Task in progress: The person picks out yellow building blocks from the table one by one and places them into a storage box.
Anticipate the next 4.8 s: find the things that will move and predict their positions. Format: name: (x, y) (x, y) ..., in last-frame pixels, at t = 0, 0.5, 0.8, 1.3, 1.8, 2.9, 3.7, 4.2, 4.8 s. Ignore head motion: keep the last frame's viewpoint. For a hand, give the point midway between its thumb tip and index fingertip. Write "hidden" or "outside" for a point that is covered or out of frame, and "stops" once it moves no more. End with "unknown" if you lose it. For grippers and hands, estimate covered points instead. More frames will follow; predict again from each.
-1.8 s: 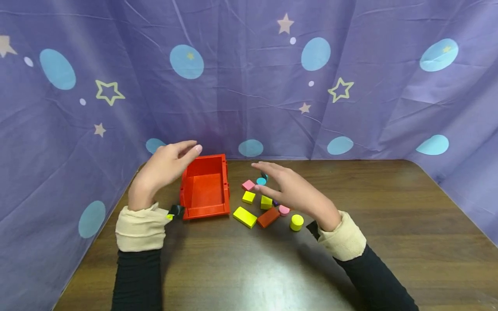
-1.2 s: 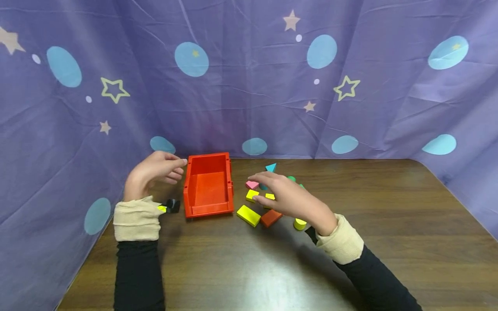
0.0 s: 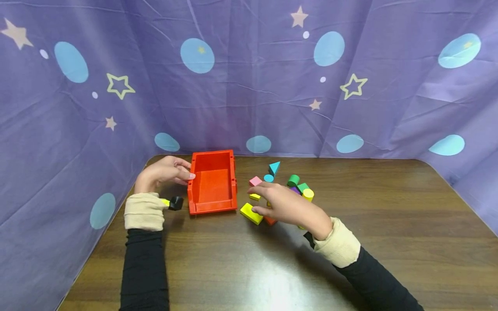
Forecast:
right hand: (245, 202) (245, 204) (248, 214) (245, 217) (246, 220) (247, 218) (243, 219) (243, 221) (247, 219)

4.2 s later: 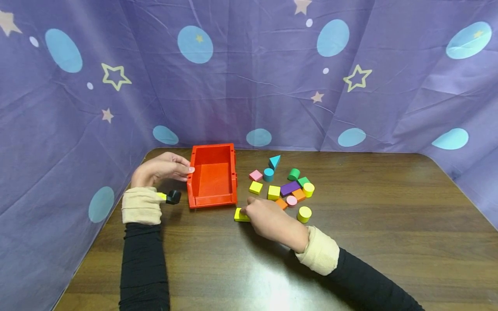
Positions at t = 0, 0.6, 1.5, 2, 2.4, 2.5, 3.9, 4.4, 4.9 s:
long yellow rectangular block: (244, 215) (245, 213) (246, 192) (238, 173) (229, 157) (227, 154) (206, 137) (205, 144) (204, 149)
right hand: (243, 216) (247, 214) (247, 196) (238, 175) (232, 159) (229, 154) (204, 134) unknown

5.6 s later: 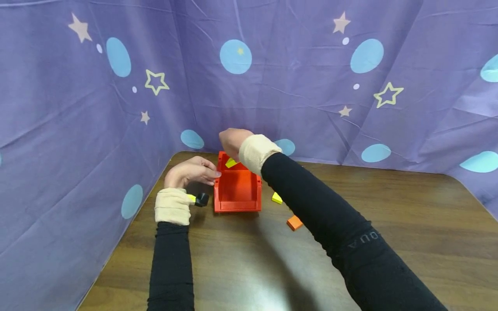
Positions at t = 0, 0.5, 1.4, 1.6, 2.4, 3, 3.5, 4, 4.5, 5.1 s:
long yellow rectangular block: (233, 162) (232, 167) (234, 172) (233, 174) stops
right hand: (231, 156) (229, 161) (227, 163) (225, 164) (223, 166) stops

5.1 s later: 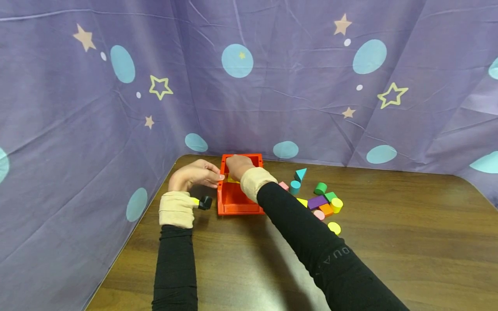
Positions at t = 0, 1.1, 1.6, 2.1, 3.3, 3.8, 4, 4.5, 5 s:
right hand: (227, 172) (226, 170) (233, 162) (248, 151) (290, 180) (293, 194) (293, 196) (293, 202) (291, 204)

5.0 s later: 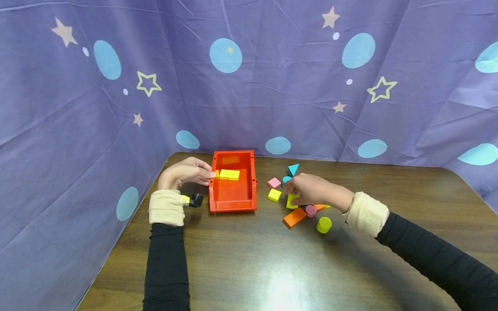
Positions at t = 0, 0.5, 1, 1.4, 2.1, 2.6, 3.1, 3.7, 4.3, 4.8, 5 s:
yellow cube block: (293, 201) (293, 201) (291, 201) (290, 202) (289, 201) (289, 201) (291, 193) (285, 179) (278, 173) (267, 169) (263, 169)
right hand: (283, 200) (282, 202) (278, 202) (280, 204) (280, 205) (280, 204) (282, 196) (276, 181) (269, 175) (259, 172) (255, 171)

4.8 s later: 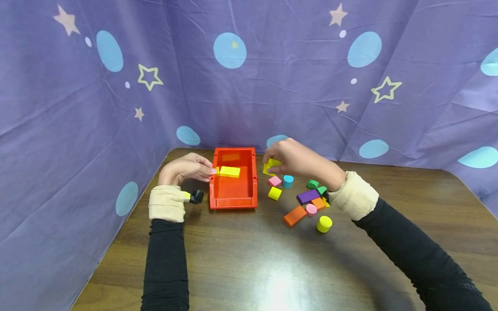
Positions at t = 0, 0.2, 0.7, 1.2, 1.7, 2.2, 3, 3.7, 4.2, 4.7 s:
yellow cube block: (272, 168) (267, 167) (260, 165) (255, 164) (249, 165) (242, 168) (234, 174) (230, 177) (226, 176) (225, 176)
right hand: (261, 170) (257, 169) (250, 167) (244, 167) (237, 168) (231, 170) (224, 176) (220, 178) (216, 176) (216, 174)

